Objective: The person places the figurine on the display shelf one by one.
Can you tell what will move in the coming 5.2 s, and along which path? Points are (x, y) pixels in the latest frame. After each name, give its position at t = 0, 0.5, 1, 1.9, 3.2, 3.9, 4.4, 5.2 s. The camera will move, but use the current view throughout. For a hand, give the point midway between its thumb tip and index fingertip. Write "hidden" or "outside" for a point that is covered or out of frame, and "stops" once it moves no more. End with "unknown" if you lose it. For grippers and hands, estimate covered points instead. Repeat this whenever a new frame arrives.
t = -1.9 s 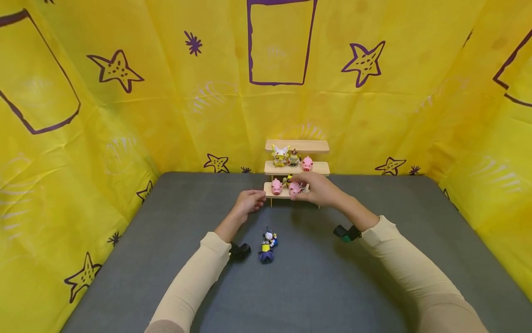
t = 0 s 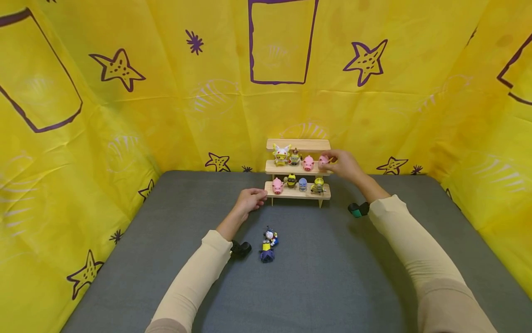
black-eared white and blue figurine: (271, 237) (271, 237) (271, 237) (271, 237) (271, 237) (272, 238) (273, 233) (285, 171)
right hand: (319, 161) (319, 159) (325, 155) (288, 179) (265, 234) (267, 240) (268, 233) (280, 171)

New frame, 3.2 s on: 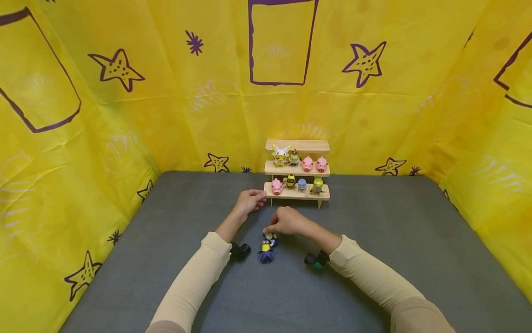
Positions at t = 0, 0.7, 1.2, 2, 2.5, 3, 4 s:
black-eared white and blue figurine: (271, 238) (271, 238) (273, 234) (284, 171) (285, 140) (285, 134) (285, 140)
right hand: (264, 234) (266, 241) (267, 234) (280, 172) (282, 138) (281, 132) (287, 129)

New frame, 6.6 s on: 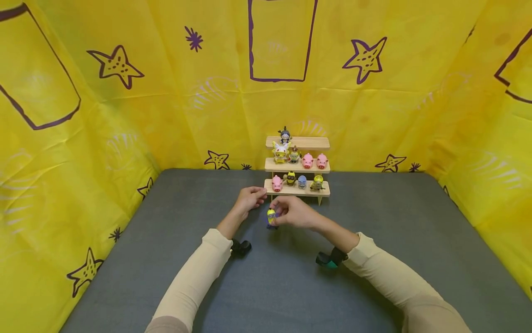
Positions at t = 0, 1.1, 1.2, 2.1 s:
yellow and blue minion figurine: (272, 218) (311, 134) stops
right hand: (268, 218) (309, 131) (310, 130) (316, 131)

